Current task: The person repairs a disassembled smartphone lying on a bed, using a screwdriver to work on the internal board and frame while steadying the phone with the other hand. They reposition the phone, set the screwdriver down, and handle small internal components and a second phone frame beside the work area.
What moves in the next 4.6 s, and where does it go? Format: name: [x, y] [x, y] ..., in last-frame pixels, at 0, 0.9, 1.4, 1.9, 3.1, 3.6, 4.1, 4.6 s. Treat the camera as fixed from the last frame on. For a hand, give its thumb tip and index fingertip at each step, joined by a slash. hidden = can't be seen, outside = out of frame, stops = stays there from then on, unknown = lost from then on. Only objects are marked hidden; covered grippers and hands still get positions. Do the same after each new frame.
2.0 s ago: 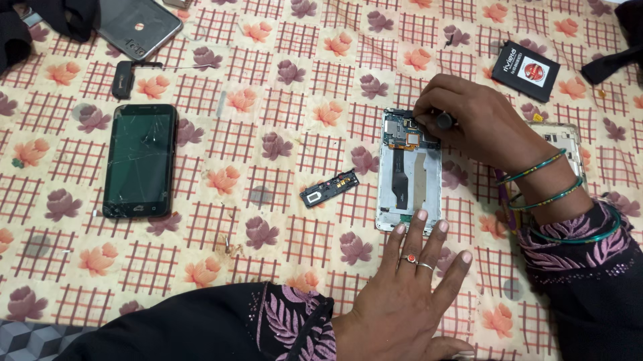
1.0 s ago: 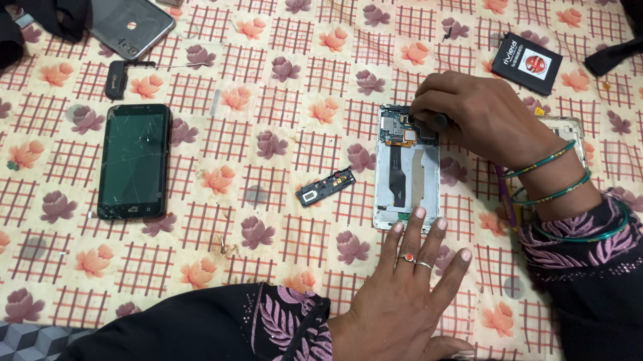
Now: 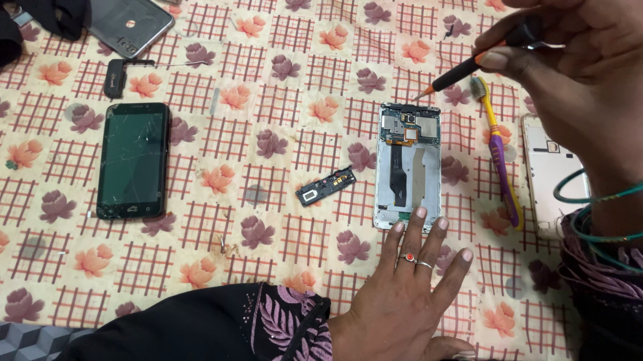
black and orange screwdriver: [474, 64] [461, 76] [460, 77] [440, 76] [439, 88] [444, 76] [440, 72] [440, 79]
right hand: [490, 54]/[507, 19] [476, 67]/[475, 37] [474, 67]/[475, 38] [448, 65]/[456, 31] [442, 69]/[445, 37] [426, 74]/[433, 30] [433, 88]/[434, 28] [425, 84]/[431, 22]

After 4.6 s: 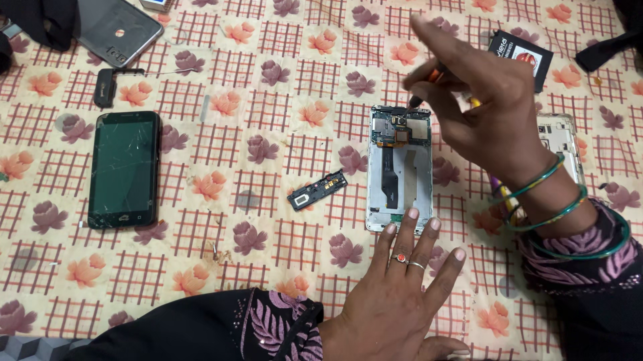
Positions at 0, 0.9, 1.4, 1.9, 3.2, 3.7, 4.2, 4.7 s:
black and orange screwdriver: [430, 80] [437, 76] [437, 77] [446, 71] [438, 69] [429, 73] [432, 72] [429, 77]
left hand: [464, 351]/[455, 252] [465, 350]/[457, 251] [466, 350]/[459, 251] [465, 349]/[457, 250] [463, 336]/[460, 251] [466, 339]/[460, 252] [461, 335]/[460, 252] [463, 334]/[462, 252]
right hand: [417, 86]/[419, 25] [422, 78]/[427, 8] [404, 85]/[427, 2] [413, 81]/outside [419, 71]/[430, 19] [429, 89]/[411, 18] [418, 82]/[422, 29] [411, 90]/[412, 43]

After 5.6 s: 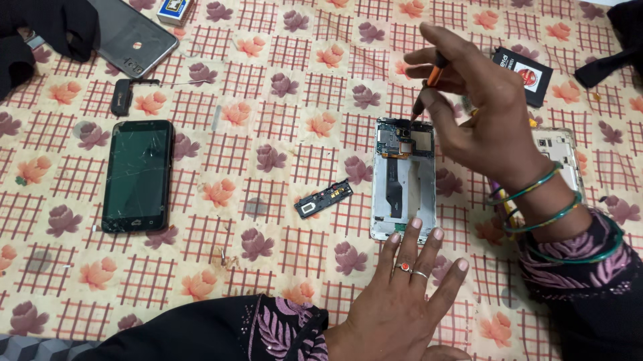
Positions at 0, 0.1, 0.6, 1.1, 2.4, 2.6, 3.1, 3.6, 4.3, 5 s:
black and orange screwdriver: [431, 80] [434, 79] [427, 84] [414, 93] [485, 148] [479, 169] [456, 189] [451, 197] [447, 206] [456, 208]
left hand: [463, 352]/[459, 260] [464, 349]/[460, 259] [457, 346]/[454, 261] [455, 342]/[453, 260] [439, 258]/[427, 179] [376, 217]/[367, 97] [365, 233]/[361, 106] [368, 232]/[365, 102] [365, 242]/[374, 110] [369, 252]/[387, 110]
right hand: [429, 93]/[428, 35] [438, 90]/[433, 28] [429, 99]/[426, 29] [406, 102]/[399, 52] [461, 180]/[493, 170] [455, 208]/[506, 180] [436, 228]/[479, 187] [436, 228]/[473, 190] [434, 229]/[458, 199] [434, 237]/[462, 201]

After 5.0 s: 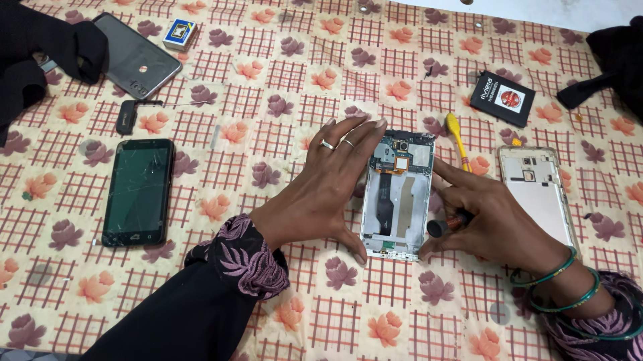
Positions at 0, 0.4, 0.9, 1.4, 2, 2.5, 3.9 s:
black and orange screwdriver: [449, 224] [449, 230] [445, 229] [443, 231] [443, 232] [443, 231] [435, 232]
right hand: [428, 252]/[455, 216] [432, 252]/[445, 205] [429, 249]/[450, 212] [428, 250]/[445, 212] [429, 250]/[440, 207] [428, 249]/[445, 213] [424, 252]/[449, 217]

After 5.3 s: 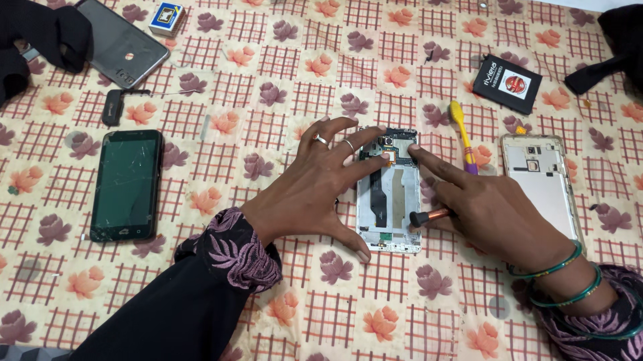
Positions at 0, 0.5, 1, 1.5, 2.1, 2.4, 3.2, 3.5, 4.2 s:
black and orange screwdriver: [432, 216] [450, 197] [547, 169] [529, 172] [522, 162] [508, 154] [494, 163] [490, 165] [426, 135]
left hand: [360, 264]/[383, 165] [364, 263]/[385, 163] [358, 259]/[382, 163] [361, 261]/[385, 159] [358, 148]/[337, 92] [346, 145]/[334, 93] [309, 130]/[310, 106] [328, 136]/[327, 112] [371, 176]/[368, 141]
right hand: [425, 220]/[433, 186] [444, 202]/[438, 167] [529, 186]/[536, 171] [519, 191]/[523, 182] [521, 184]/[529, 170] [494, 167]/[517, 152] [488, 179]/[499, 159] [484, 178]/[494, 159] [431, 155]/[430, 134]

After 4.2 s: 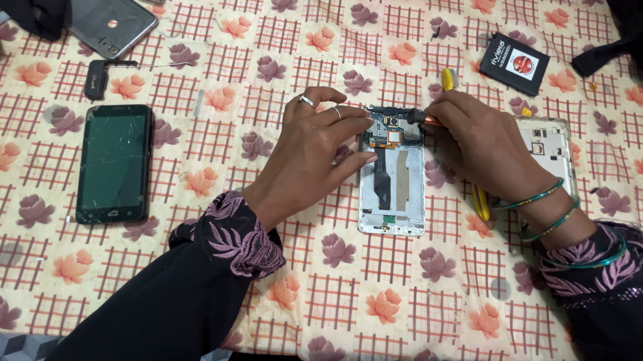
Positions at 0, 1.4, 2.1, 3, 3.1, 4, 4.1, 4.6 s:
black and orange screwdriver: [426, 118] [478, 77] [492, 94] [482, 98] [475, 95] [467, 81] [467, 85] [463, 87]
left hand: [370, 160]/[368, 123] [373, 164]/[372, 125] [373, 212]/[367, 111] [373, 213]/[366, 112] [373, 213]/[367, 111] [372, 211]/[367, 111] [372, 213]/[365, 105] [370, 215]/[332, 91]
right hand: [430, 139]/[431, 118] [475, 95]/[478, 98] [484, 98]/[532, 61] [475, 106]/[514, 58] [470, 102]/[507, 50] [462, 93]/[497, 31] [456, 94]/[489, 31] [453, 97]/[485, 32]

